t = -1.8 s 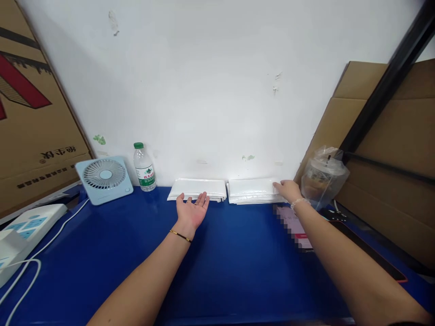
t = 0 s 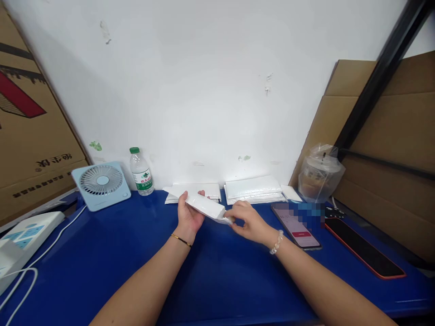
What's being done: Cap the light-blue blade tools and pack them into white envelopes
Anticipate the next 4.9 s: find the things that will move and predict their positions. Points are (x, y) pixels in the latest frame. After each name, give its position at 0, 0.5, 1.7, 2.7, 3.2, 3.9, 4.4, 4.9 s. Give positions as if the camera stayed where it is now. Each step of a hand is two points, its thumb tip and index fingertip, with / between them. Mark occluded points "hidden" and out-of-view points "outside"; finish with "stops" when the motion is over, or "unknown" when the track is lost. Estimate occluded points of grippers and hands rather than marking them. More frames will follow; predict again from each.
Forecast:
white padded envelope: (200, 205) (222, 185) (215, 187) (197, 192) (178, 200) (157, 230) stops
bunch of light-blue blade tools: hidden hidden (233, 228) (235, 230) (235, 230) (237, 234) stops
left hand: (189, 192)/(194, 191) (227, 186)/(217, 173) (214, 187)/(212, 174) (186, 183)/(194, 179) (165, 183)/(176, 179) (220, 226)/(222, 216) (226, 217)/(223, 218) (226, 215)/(223, 216)
right hand: (235, 225)/(228, 224) (236, 205)/(229, 207) (240, 205)/(242, 214) (236, 214)/(235, 214) (250, 233)/(239, 213) (243, 231)/(239, 225) (246, 218)/(247, 219) (246, 212)/(244, 210)

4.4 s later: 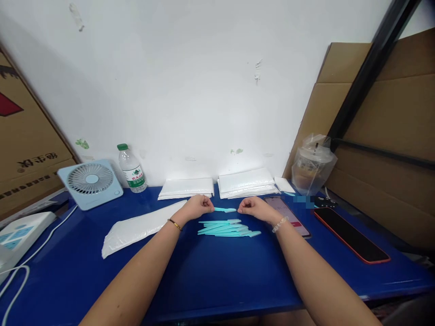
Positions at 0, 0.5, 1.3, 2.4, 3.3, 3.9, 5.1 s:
left hand: (216, 211)/(214, 212) (217, 209)/(214, 210) (219, 223)/(216, 222) (215, 215)/(217, 212) (216, 219)/(218, 212) (219, 217)/(217, 219) (217, 210)/(218, 215)
right hand: (237, 211)/(238, 213) (236, 205)/(235, 204) (235, 223)/(238, 222) (232, 222)/(235, 221) (241, 224)/(242, 221) (236, 215)/(239, 216) (238, 213)/(240, 214)

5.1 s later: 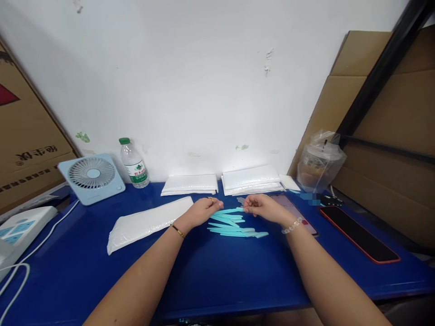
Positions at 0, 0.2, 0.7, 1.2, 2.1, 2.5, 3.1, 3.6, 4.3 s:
left hand: (222, 207)/(223, 212) (221, 210)/(220, 213) (226, 222)/(224, 213) (228, 218)/(226, 220) (229, 219)/(228, 216) (223, 220)/(224, 212) (234, 236)/(229, 226) (229, 239)/(227, 239) (225, 222)/(227, 210)
right hand: (245, 210)/(246, 212) (245, 207)/(246, 208) (250, 234)/(250, 229) (245, 215)/(246, 216) (244, 222)/(247, 220) (249, 211)/(249, 210) (253, 242)/(249, 236) (249, 238)/(248, 235) (253, 227)/(251, 220)

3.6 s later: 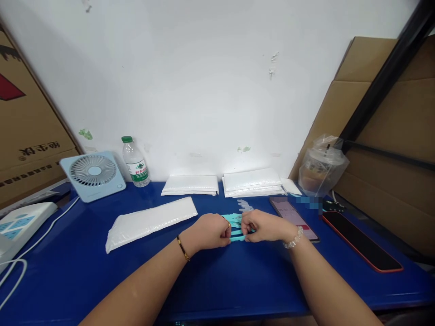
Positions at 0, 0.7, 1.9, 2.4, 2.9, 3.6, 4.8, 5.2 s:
light-blue blade tool: hidden hidden hidden hidden hidden hidden (231, 211) (222, 206)
clear plastic blade cap: hidden hidden (251, 199) (243, 198) (242, 201) (241, 199) hidden hidden
left hand: (228, 241)/(227, 241) (225, 224)/(227, 211) (222, 207)/(220, 214) (220, 202)/(221, 213) (221, 206)/(220, 216) (220, 204)/(221, 210) (221, 212)/(219, 213) (217, 211)/(216, 208)
right hand: (249, 241)/(248, 238) (253, 230)/(252, 223) (251, 202)/(250, 199) (248, 196)/(246, 199) (247, 194)/(247, 199) (242, 199)/(241, 202) (249, 210)/(248, 211) (255, 215)/(252, 214)

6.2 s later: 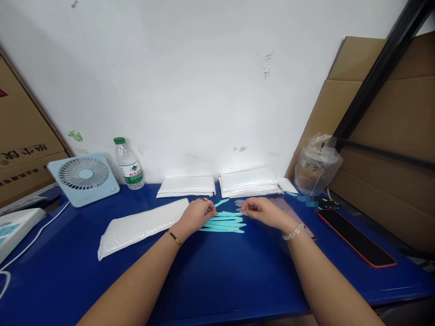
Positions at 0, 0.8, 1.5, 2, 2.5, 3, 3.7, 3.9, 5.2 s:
left hand: (217, 213)/(215, 215) (216, 218)/(216, 221) (214, 208)/(212, 211) (214, 211)/(213, 210) (224, 225)/(219, 225) (221, 214)/(218, 216) (218, 211)/(215, 212) (218, 210)/(215, 212) (221, 228)/(220, 227)
right hand: (244, 213)/(243, 214) (250, 216)/(248, 216) (243, 200)/(247, 200) (251, 207)/(251, 206) (251, 212)/(250, 213) (246, 197)/(244, 197) (240, 198)/(242, 204) (244, 195)/(245, 201) (248, 209)/(246, 211)

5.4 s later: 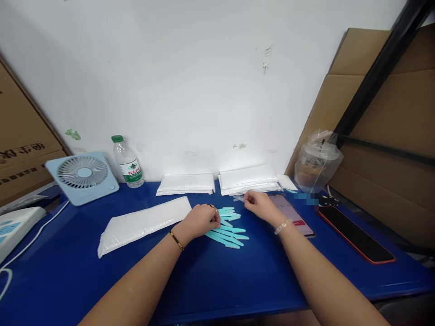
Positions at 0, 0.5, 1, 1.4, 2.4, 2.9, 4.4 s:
left hand: (220, 225)/(218, 226) (213, 210)/(212, 212) (213, 210)/(212, 212) (217, 214)/(216, 212) (211, 207)/(211, 210) (210, 207)/(210, 210) (215, 215)/(214, 215)
right hand: (246, 202)/(244, 203) (242, 200)/(241, 201) (238, 204)/(236, 203) (246, 237)/(243, 232) (244, 198)/(241, 200) (240, 200)/(238, 199) (245, 197)/(242, 197)

